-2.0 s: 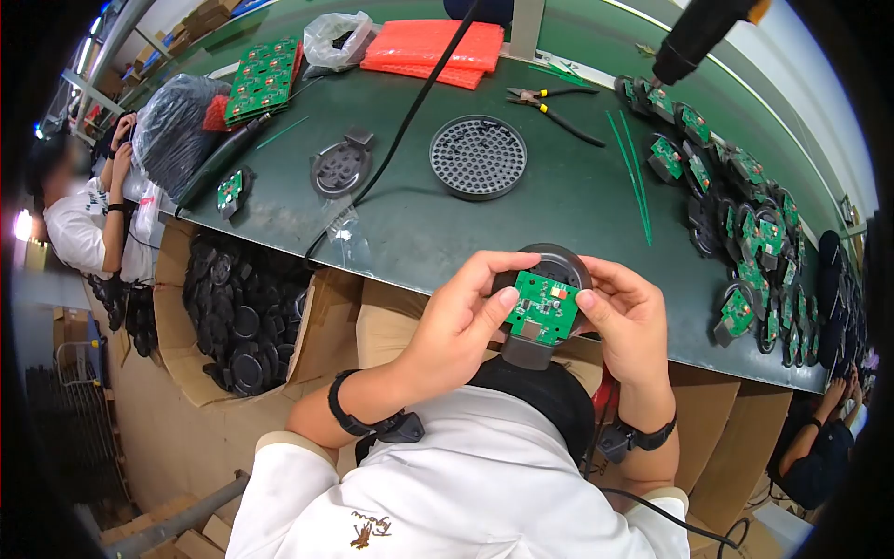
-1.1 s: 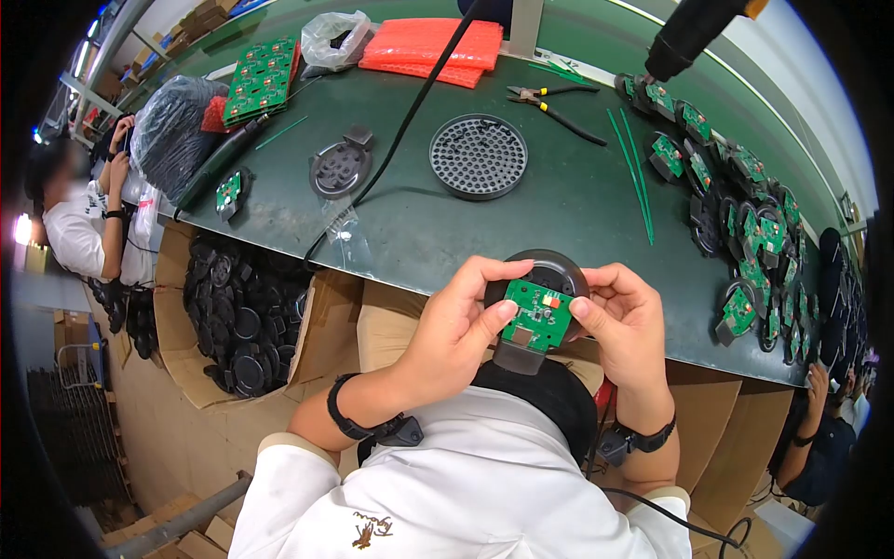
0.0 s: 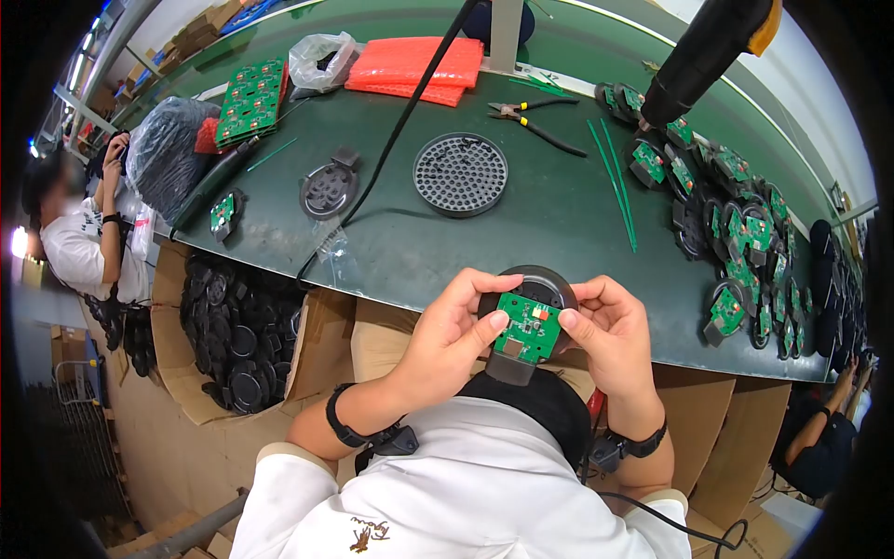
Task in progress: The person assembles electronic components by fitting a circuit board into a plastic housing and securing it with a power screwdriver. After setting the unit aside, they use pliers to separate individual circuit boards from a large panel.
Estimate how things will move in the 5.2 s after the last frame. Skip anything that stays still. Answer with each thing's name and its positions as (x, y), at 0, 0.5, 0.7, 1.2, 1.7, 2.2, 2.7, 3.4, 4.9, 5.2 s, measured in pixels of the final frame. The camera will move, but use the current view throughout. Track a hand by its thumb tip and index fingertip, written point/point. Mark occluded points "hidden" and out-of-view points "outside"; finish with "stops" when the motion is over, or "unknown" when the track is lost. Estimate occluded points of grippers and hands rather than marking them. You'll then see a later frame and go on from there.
round black housing with green circuit board: (527, 324) (528, 325) (528, 325) (528, 327) (530, 327) (531, 324) (535, 323) (807, 349) hidden hidden
left hand: (503, 317)/(517, 281) (506, 318)/(519, 283) (506, 318)/(519, 283) (505, 320)/(520, 284) (506, 317)/(522, 283) (504, 315)/(522, 282) (508, 315)/(526, 280) (455, 250)/(465, 248) (441, 282)/(416, 287) (343, 302)/(320, 319)

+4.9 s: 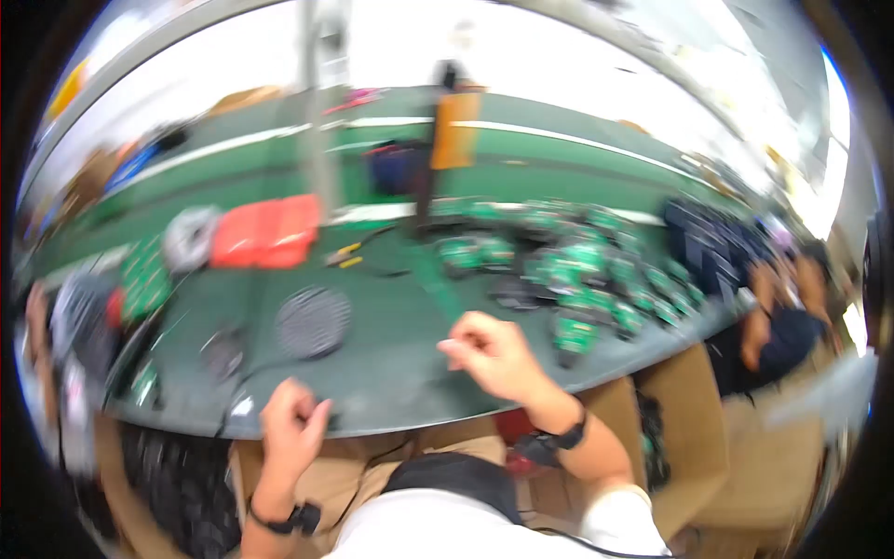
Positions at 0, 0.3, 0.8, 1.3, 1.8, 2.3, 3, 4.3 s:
large green circuit board panel: (144, 277) (144, 277) (144, 277) (144, 277) (144, 277) (144, 277) (127, 255) (278, 402)
left hand: (321, 404)/(304, 412) (258, 434)/(247, 451) (186, 461)/(184, 461) (212, 436)/(214, 440) (209, 444)/(209, 447) (133, 309)/(128, 316) (115, 271)/(103, 274) (299, 439)/(289, 400)
right hand: (445, 344)/(455, 347) (381, 355)/(379, 353) (380, 348)/(378, 347) (375, 347)/(374, 345) (376, 352)/(374, 348) (357, 370)/(355, 360) (364, 368)/(362, 360) (365, 272)/(373, 256)

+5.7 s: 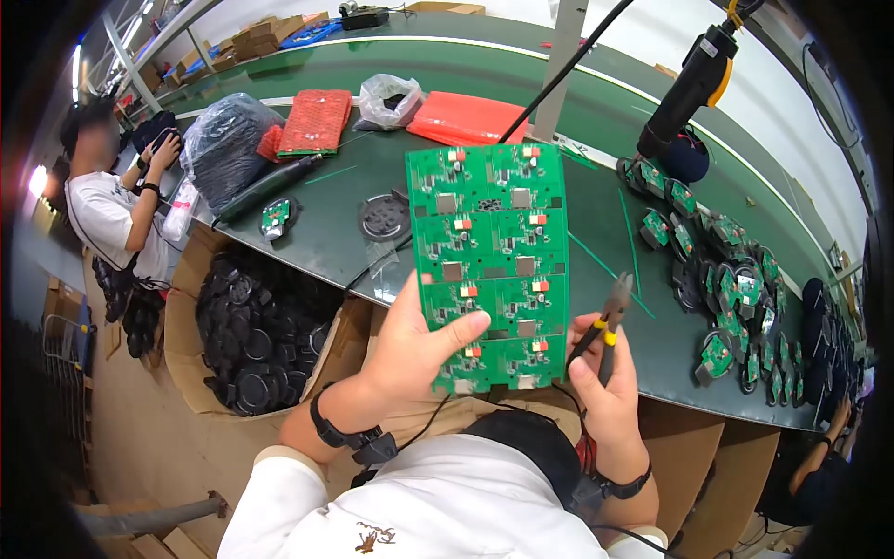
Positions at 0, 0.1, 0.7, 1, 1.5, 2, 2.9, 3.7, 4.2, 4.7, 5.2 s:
large green circuit board panel: (490, 268) (498, 261) (525, 261) (527, 259) (531, 257) (548, 278) (555, 283) (549, 292) (558, 302) (557, 299) (566, 313)
pliers with black and yellow handles: (608, 327) (594, 350) (587, 370) (587, 369) (590, 367) (604, 367) (612, 341) (622, 321) (623, 317) (620, 319) (632, 325)
left hand: (484, 315)/(470, 262) (490, 304)/(477, 248) (511, 302)/(502, 248) (512, 297)/(504, 243) (515, 296)/(507, 241) (526, 313)/(526, 255) (534, 327)/(530, 263) (516, 260)/(535, 250) (527, 277)/(544, 265) (529, 275)/(545, 267) (534, 278)/(554, 272)
right hand: (565, 365)/(583, 319) (564, 385)/(574, 340) (560, 401)/(561, 367) (559, 400)/(563, 368) (563, 399)/(561, 368) (585, 404)/(566, 365) (593, 368)/(584, 344) (609, 353)/(595, 317) (609, 341)/(594, 319) (602, 342)/(593, 321) (613, 345)/(593, 315)

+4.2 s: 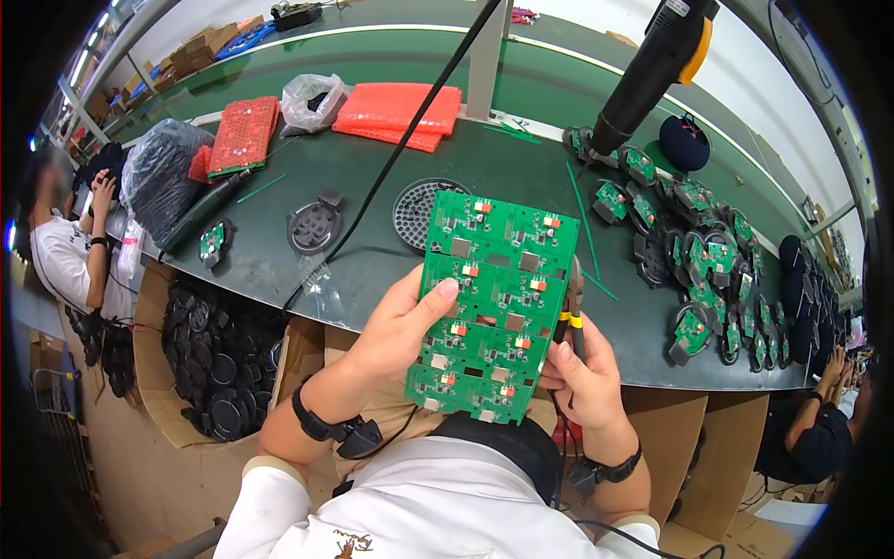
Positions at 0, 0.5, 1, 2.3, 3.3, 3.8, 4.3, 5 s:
large green circuit board panel: (490, 307) (489, 305) (504, 318) (463, 238) (458, 249) (456, 336) (476, 354) (480, 267)
pliers with black and yellow handles: (571, 316) (570, 317) (583, 324) (548, 338) (560, 328) (599, 274) (589, 262) (594, 303)
thin green circuit board edge strip: hidden hidden hidden (525, 217) (539, 204) (579, 224) stops
left hand: (452, 282)/(476, 264) (454, 280)/(477, 266) (463, 282)/(490, 269) (446, 276)/(454, 215) (439, 275)/(454, 218) (415, 359)/(480, 308) (397, 245)/(486, 270) (474, 286)/(450, 243)
right hand: (558, 343)/(541, 317) (551, 342)/(542, 317) (564, 347)/(541, 312) (530, 365)/(526, 340) (571, 362)/(534, 340) (605, 297)/(580, 278) (568, 308)/(567, 274) (548, 308)/(565, 291)

